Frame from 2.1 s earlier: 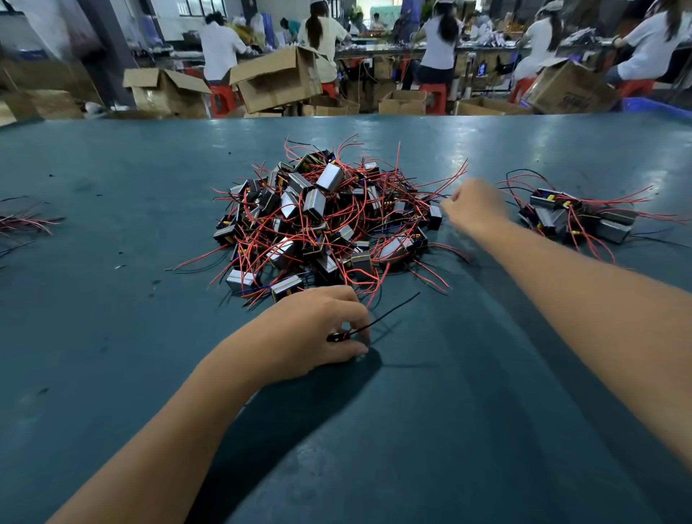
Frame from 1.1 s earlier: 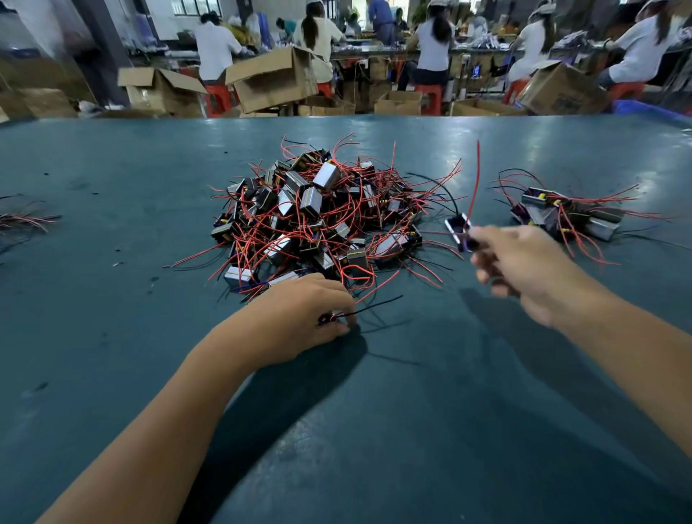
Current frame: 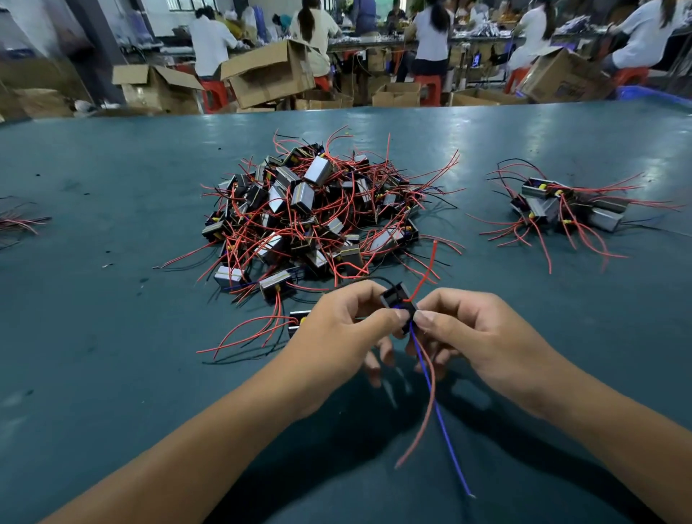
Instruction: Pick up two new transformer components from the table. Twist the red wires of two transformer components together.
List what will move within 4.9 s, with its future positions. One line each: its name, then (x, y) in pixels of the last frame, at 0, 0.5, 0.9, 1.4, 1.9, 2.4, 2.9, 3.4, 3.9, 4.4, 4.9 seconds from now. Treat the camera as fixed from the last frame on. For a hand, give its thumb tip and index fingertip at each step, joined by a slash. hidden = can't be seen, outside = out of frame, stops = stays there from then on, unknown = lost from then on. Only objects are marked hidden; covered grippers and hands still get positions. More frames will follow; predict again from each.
black transformer component with red and black wires: (303, 322) (303, 322) (303, 322) (303, 322) (303, 322) (303, 322) (303, 322) (303, 322) (306, 324) (309, 325) (321, 361)
black transformer component with a blue wire: (399, 306) (396, 317) (393, 311) (397, 317) (397, 317) (418, 333) (416, 337) (433, 369) (440, 370) (454, 367) (455, 368)
left hand: (402, 312)/(401, 321) (401, 327)/(399, 334) (399, 317)/(402, 320) (405, 322)/(405, 321) (406, 321)/(405, 313) (413, 351)/(405, 328) (412, 355)/(400, 332) (434, 388)/(420, 359) (367, 325)/(377, 322) (341, 302)/(340, 305) (364, 350)/(365, 328)
right hand: (413, 313)/(410, 330) (406, 327)/(409, 346) (415, 327)/(405, 325) (413, 326)/(414, 309) (431, 299)/(437, 315) (436, 301)/(454, 319) (447, 299)/(462, 316) (483, 293)/(497, 233) (422, 312)/(414, 328) (435, 305)/(429, 320) (430, 313)/(421, 309)

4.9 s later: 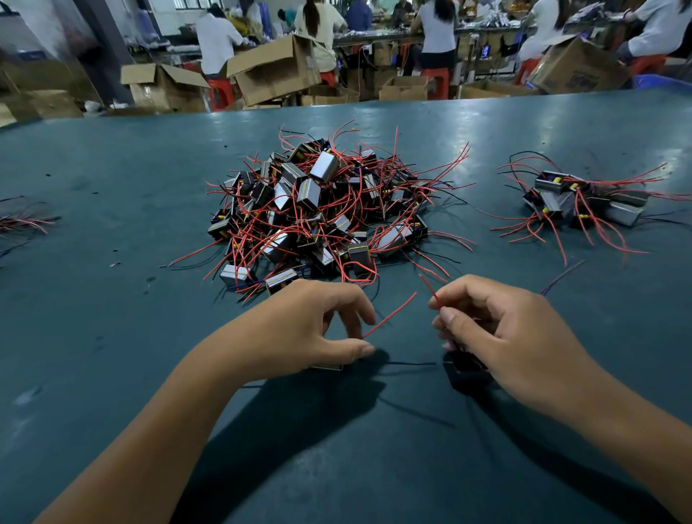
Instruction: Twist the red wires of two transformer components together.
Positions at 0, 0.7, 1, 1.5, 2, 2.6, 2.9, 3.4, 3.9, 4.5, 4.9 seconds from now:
black transformer component with red and black wires: (328, 364) (311, 348) (319, 350) (324, 352) (326, 363) (327, 357) (326, 359) (328, 360) (340, 367) (339, 374) (337, 360)
black transformer component with a blue wire: (467, 370) (462, 372) (469, 369) (471, 376) (470, 377) (471, 375) (472, 376) (486, 372) (489, 367) (487, 375) (488, 368)
left hand: (372, 350)/(373, 328) (410, 317)/(401, 300) (413, 314)/(402, 310) (416, 309)/(412, 312) (424, 316)/(410, 317) (410, 314)/(418, 313) (412, 300)/(409, 293) (413, 297)/(403, 323) (392, 301)/(404, 286) (410, 304)/(403, 304) (412, 304)/(410, 320)
right hand: (441, 312)/(431, 307) (434, 303)/(426, 308) (428, 300)/(426, 303) (432, 300)/(423, 300) (427, 302)/(426, 310) (421, 302)/(424, 308) (426, 306)/(429, 312) (415, 317)/(421, 327) (417, 315)/(423, 322) (413, 322)/(417, 330) (417, 313)/(425, 324)

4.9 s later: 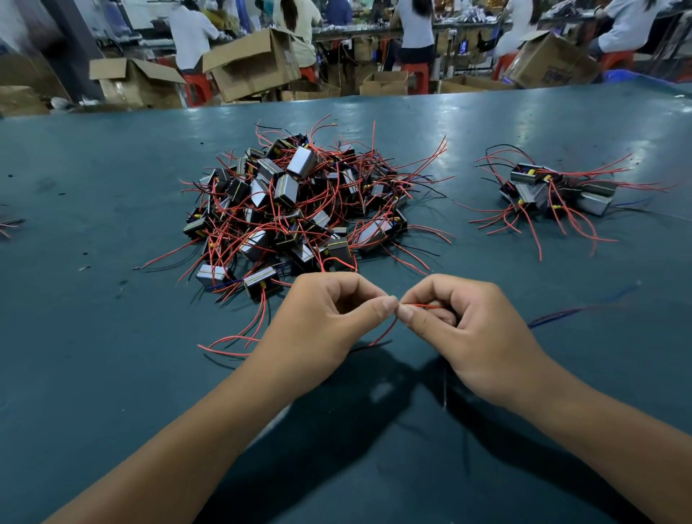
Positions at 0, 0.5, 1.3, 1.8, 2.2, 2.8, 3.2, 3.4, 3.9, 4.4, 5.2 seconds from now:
black transformer component with red and black wires: (314, 359) (322, 370) (321, 369) (320, 372) (324, 371) (329, 375) (322, 374) (335, 374) (326, 384) (326, 382) (335, 384)
black transformer component with a blue wire: (465, 360) (456, 363) (448, 378) (461, 366) (454, 369) (454, 367) (451, 370) (454, 358) (450, 366) (447, 366) (455, 368)
left hand: (391, 299)/(388, 315) (379, 298)/(398, 297) (387, 305)/(382, 305) (391, 307)/(388, 314) (390, 309)/(392, 311) (386, 307)/(388, 309) (386, 308)/(387, 323) (372, 304)/(381, 320) (387, 306)/(389, 317) (379, 309)/(391, 326) (385, 296)/(382, 301)
right hand: (396, 308)/(404, 319) (397, 309)/(403, 320) (393, 322)/(398, 332) (393, 311)/(403, 324) (398, 309)/(404, 320) (395, 306)/(405, 316) (399, 312)/(397, 322) (400, 300)/(407, 312) (399, 310)/(401, 322) (396, 312)/(400, 322) (405, 309)/(408, 320)

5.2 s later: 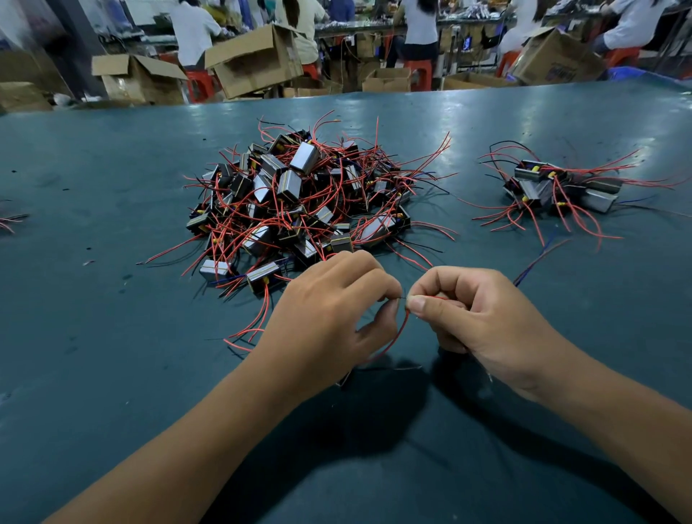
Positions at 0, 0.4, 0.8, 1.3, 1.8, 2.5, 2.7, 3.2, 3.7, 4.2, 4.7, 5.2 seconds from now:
black transformer component with red and black wires: (339, 377) (341, 376) (342, 370) (332, 372) (325, 377) (326, 381) (325, 380) (320, 377) (316, 380) (316, 375) (328, 380) (331, 381)
black transformer component with a blue wire: (461, 361) (460, 360) (461, 353) (462, 365) (455, 372) (469, 372) (471, 369) (463, 347) (464, 342) (463, 343) (467, 348) (464, 358)
left hand: (390, 289)/(387, 294) (390, 299)/(395, 304) (390, 298)/(392, 301) (391, 294)/(395, 289) (393, 303)/(391, 301) (397, 320)/(391, 333) (390, 313)/(391, 326) (395, 301)/(384, 315) (378, 362)/(386, 340) (388, 322)/(383, 327) (393, 303)/(383, 306) (386, 302)/(386, 310)
right hand: (410, 302)/(413, 313) (411, 301)/(413, 311) (417, 297)/(418, 308) (402, 311)/(412, 322) (403, 322)/(408, 333) (401, 326)/(407, 333) (396, 321)/(405, 327) (413, 283)/(414, 302) (471, 289)/(430, 284) (424, 302)/(424, 311) (411, 297)/(407, 299) (406, 302)/(406, 312)

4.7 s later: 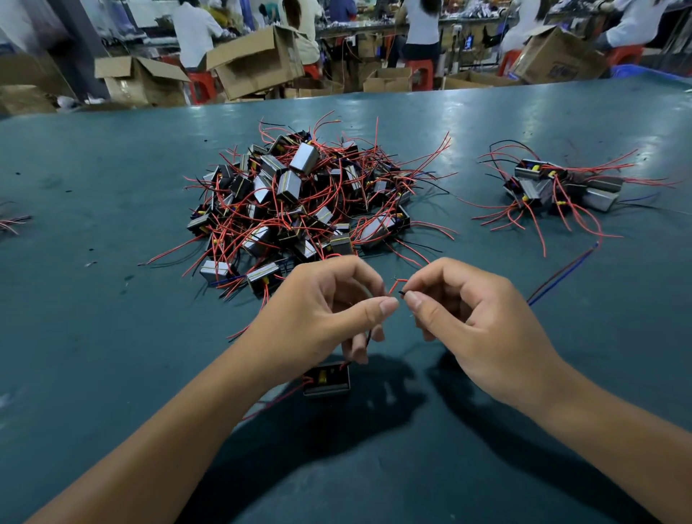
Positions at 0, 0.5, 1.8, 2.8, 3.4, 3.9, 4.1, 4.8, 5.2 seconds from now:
black transformer component with red and black wires: (327, 379) (330, 380) (334, 380) (336, 387) (336, 386) (337, 381) stops
black transformer component with a blue wire: (465, 348) (462, 357) (467, 366) (470, 374) (475, 363) (470, 365) stops
left hand: (391, 302)/(381, 306) (384, 302)/(384, 310) (387, 307)/(389, 317) (378, 316)/(372, 326) (358, 306)/(359, 317) (393, 307)/(395, 309) (389, 302)/(391, 308) (394, 308)/(394, 304) (398, 296)/(390, 303)
right hand: (410, 297)/(405, 299) (404, 302)/(404, 312) (409, 303)/(412, 317) (402, 314)/(406, 327) (419, 306)/(430, 320) (412, 310)/(412, 325) (408, 310)/(414, 329) (416, 305)/(421, 323) (416, 303)/(422, 325)

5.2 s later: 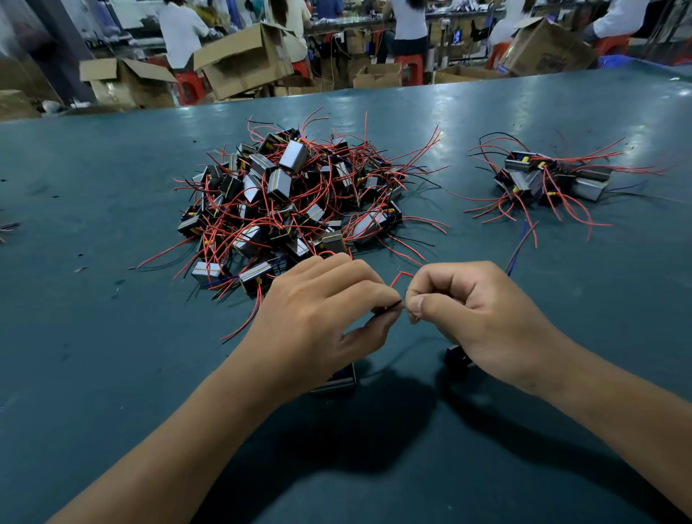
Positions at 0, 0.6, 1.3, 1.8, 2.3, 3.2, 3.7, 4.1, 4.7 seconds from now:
black transformer component with a blue wire: (460, 358) (465, 353) (462, 358) (458, 341) (461, 337) (457, 337) (456, 334) (452, 318) (460, 356)
left hand: (390, 292)/(383, 300) (387, 302)/(388, 311) (395, 289)/(386, 296) (390, 310)/(391, 316) (382, 304)/(384, 305) (385, 312)/(385, 319) (380, 323)/(386, 334) (383, 321)/(380, 327) (388, 295)/(390, 309)
right hand: (408, 299)/(415, 320) (400, 306)/(407, 320) (405, 297)/(419, 325) (403, 317)/(414, 326) (398, 300)/(406, 312) (395, 311)/(408, 323) (398, 321)/(406, 326) (398, 306)/(402, 316) (405, 284)/(402, 287)

